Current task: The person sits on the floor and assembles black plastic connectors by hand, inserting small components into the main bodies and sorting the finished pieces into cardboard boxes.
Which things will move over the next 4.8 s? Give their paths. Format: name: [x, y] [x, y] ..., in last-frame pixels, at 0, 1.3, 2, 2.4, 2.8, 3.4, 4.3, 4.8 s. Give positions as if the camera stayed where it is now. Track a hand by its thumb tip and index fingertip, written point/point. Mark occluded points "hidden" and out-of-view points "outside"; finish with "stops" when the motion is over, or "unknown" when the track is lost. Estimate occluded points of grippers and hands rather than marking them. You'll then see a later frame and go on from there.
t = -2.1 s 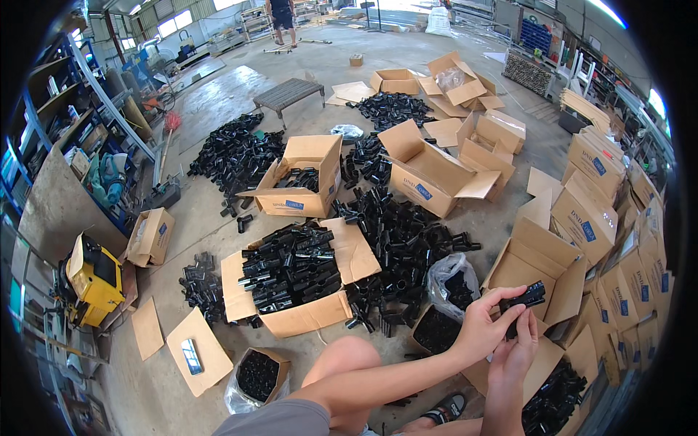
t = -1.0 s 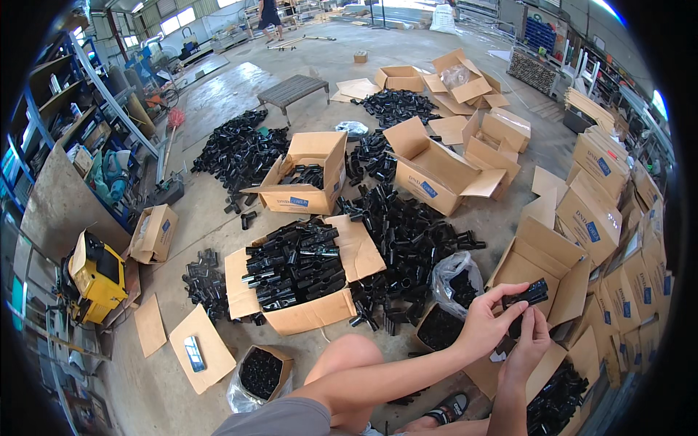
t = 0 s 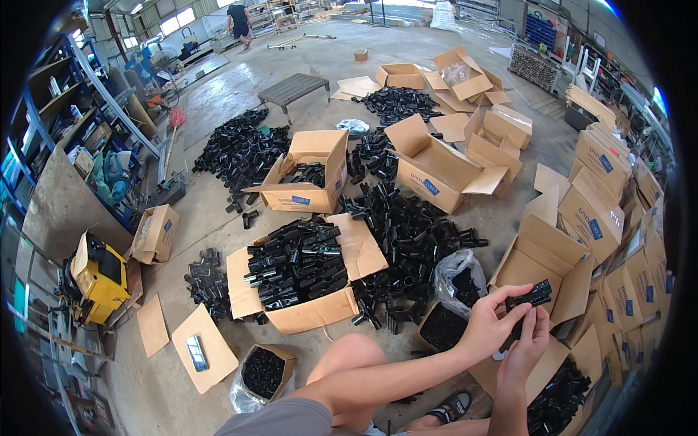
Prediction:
black pipe connector: [528, 298] [526, 299] [523, 307] [552, 358] outside hidden hidden hidden
left hand: [527, 306]/[531, 284] [526, 305]/[530, 284] [524, 312]/[529, 289] [513, 284]/[511, 265] [499, 275]/[501, 236] [499, 261]/[499, 248] [435, 190]/[440, 193] [426, 207]/[431, 208]
right hand: [533, 312]/[531, 304] [532, 312]/[529, 306] [538, 313]/[522, 296] [552, 354]/[548, 356] outside [569, 414]/[555, 426] [396, 340]/[399, 338] [393, 345]/[396, 342]

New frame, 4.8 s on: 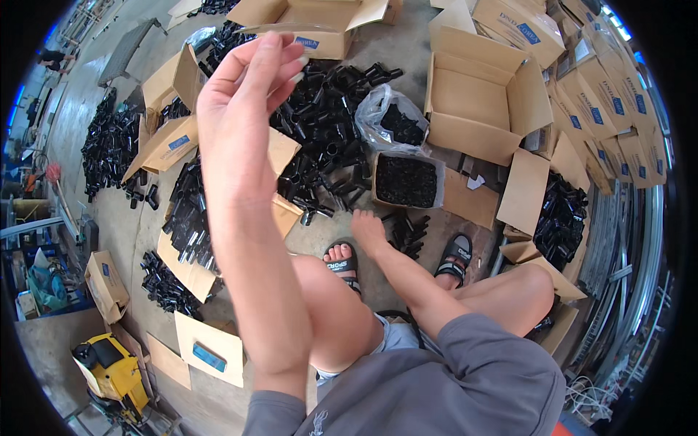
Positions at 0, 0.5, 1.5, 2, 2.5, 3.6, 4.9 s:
black connector half with ring: hidden [404, 246] [436, 261] [544, 228] [472, 69] [468, 89] [469, 93]
black connector half: hidden hidden [410, 213] [520, 230] [434, 91] [441, 113] [432, 110]
left hand: [275, 43]/[290, 43] [361, 230]/[359, 220] [402, 227]/[404, 212] [517, 253]/[527, 205] [447, 113]/[424, 80] [448, 127]/[428, 96] [443, 125]/[419, 92]
right hand: [359, 223]/[361, 219] [407, 253]/[404, 255] [450, 270]/[440, 273] [550, 237]/[534, 242] [485, 136]/[476, 135] [399, 121]/[398, 118] [490, 151]/[490, 146]

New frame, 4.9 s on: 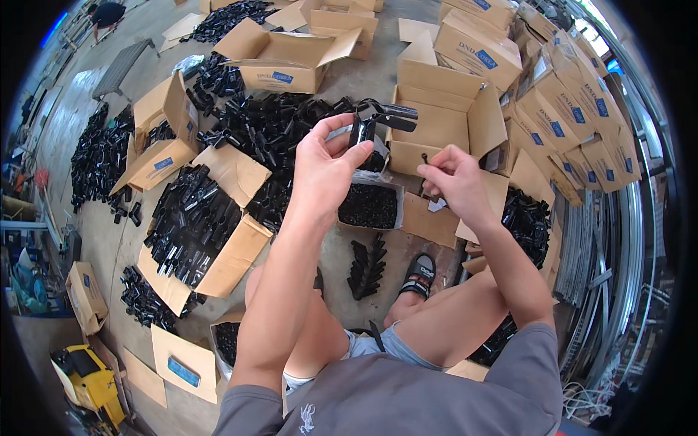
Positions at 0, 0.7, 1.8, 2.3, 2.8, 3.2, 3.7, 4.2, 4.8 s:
black connector half with ring: [394, 116] [443, 165] [451, 171] [449, 169] [453, 172] [458, 177] [457, 181] [447, 177] [422, 138]
black connector half: [362, 133] [412, 169] [419, 174] [417, 170] [421, 173] [425, 179] [425, 182] [422, 199] [420, 186]
small black bolt: [425, 160] [453, 155] [460, 164] [459, 161] [462, 167] [466, 175] [464, 180] hidden hidden
left hand: [369, 144]/[354, 120] [408, 189]/[414, 147] [416, 191]/[426, 150] [418, 191]/[424, 146] [418, 191]/[429, 146] [419, 195]/[434, 152] [419, 198]/[437, 155] [427, 215]/[430, 152] [416, 162]/[414, 137]
right hand: [425, 166]/[427, 161] [459, 160]/[460, 157] [465, 172]/[471, 166] [464, 171]/[469, 164] [468, 173]/[470, 163] [470, 180]/[473, 172] [466, 185]/[469, 173] [453, 189]/[451, 156] [413, 167]/[411, 164]

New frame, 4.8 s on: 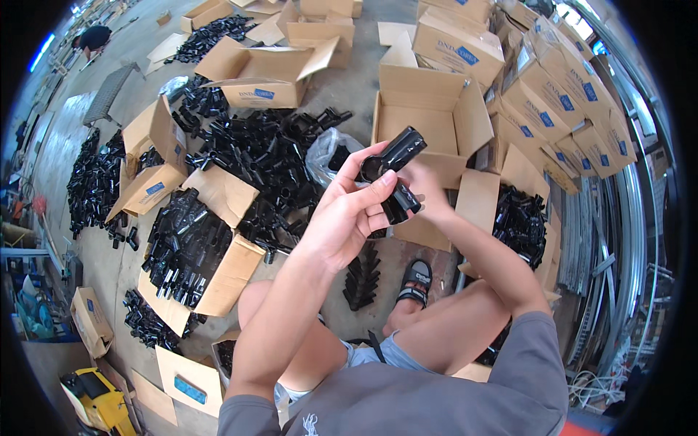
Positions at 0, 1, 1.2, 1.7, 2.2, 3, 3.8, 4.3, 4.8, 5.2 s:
black connector half with ring: [398, 152] [327, 114] [336, 112] [347, 111] [331, 110] [396, 135] [411, 147] stops
black connector half: [399, 202] [346, 165] [353, 161] [363, 163] [347, 156] [401, 180] [412, 188] [409, 192] stops
left hand: [392, 177]/[391, 150] [331, 149]/[317, 114] [334, 149]/[318, 109] [344, 145]/[327, 108] [334, 140]/[318, 108] [400, 178]/[375, 127] [413, 186]/[391, 137] stops
right hand: [400, 177]/[398, 174] [363, 223]/[363, 221] [362, 180]/[361, 177] [367, 214]/[368, 214] [379, 230]/[378, 226] [418, 162]/[412, 150] [420, 165]/[412, 156] [417, 167]/[409, 153] [414, 172]/[409, 157] [419, 166]/[412, 158]

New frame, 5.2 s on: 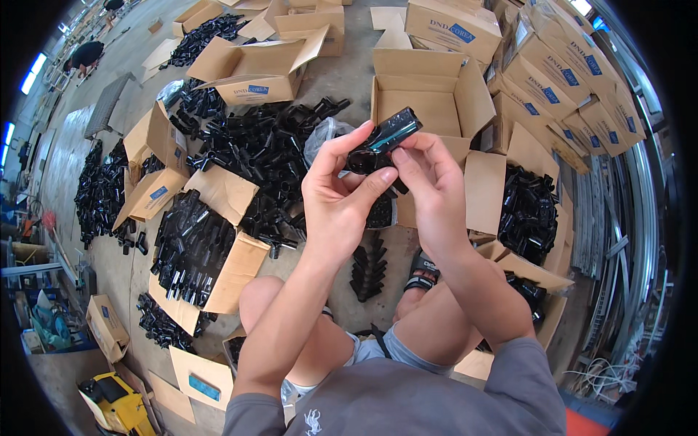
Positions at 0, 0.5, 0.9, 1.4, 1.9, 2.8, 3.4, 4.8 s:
black connector half with ring: [390, 133] [387, 134] [371, 132] [349, 157] [351, 158] [267, 120] [279, 123] [349, 136]
black connector half: [395, 181] [391, 183] [383, 173] [376, 188] [378, 189] [308, 129] [326, 129] [377, 141]
left hand: [393, 172]/[367, 123] [388, 173]/[364, 123] [374, 169]/[351, 120] [355, 182]/[355, 159] [354, 176]/[359, 161] [278, 128]/[281, 121] [292, 131]/[297, 128] [350, 161]/[339, 124]
right hand: [403, 149]/[395, 141] [395, 154]/[388, 143] [384, 175]/[376, 155] [395, 185]/[387, 172] [397, 183]/[388, 170] [343, 202]/[343, 199] [344, 151]/[343, 144] [380, 158]/[371, 145]

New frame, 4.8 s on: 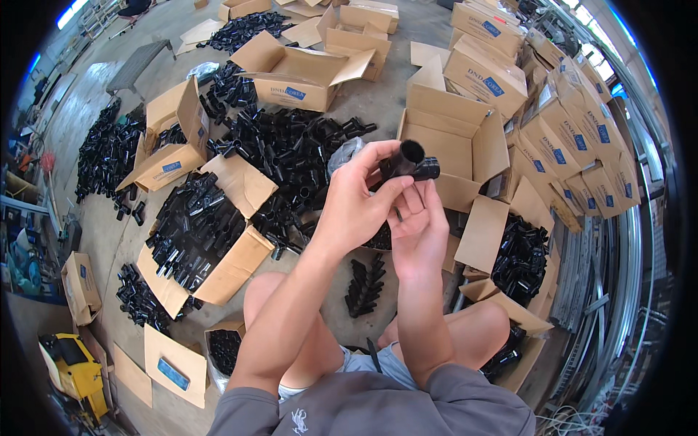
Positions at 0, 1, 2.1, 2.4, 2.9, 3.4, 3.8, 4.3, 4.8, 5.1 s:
black connector half with ring: [405, 159] [378, 157] [389, 156] [402, 170] [409, 171] [419, 171] [418, 173] [418, 171] [412, 164] [395, 159]
black connector half: [426, 169] [388, 193] [406, 187] [422, 195] [429, 193] [441, 199] [440, 197] [440, 197] [421, 194] [393, 187]
left hand: [405, 180]/[401, 147] [379, 165]/[374, 160] [392, 165]/[377, 158] [406, 184]/[392, 169] [411, 189]/[396, 174] [418, 200]/[400, 171] [419, 199]/[402, 172] [416, 196]/[400, 171] [396, 191]/[386, 169] [370, 176]/[366, 163]
right hand: [425, 183]/[417, 171] [377, 222]/[382, 216] [424, 184]/[428, 174] [410, 191]/[415, 180] [413, 189]/[419, 183] [430, 195]/[438, 184] [426, 191]/[436, 180] [424, 194]/[435, 183] [423, 192]/[434, 182] [416, 200]/[428, 194]

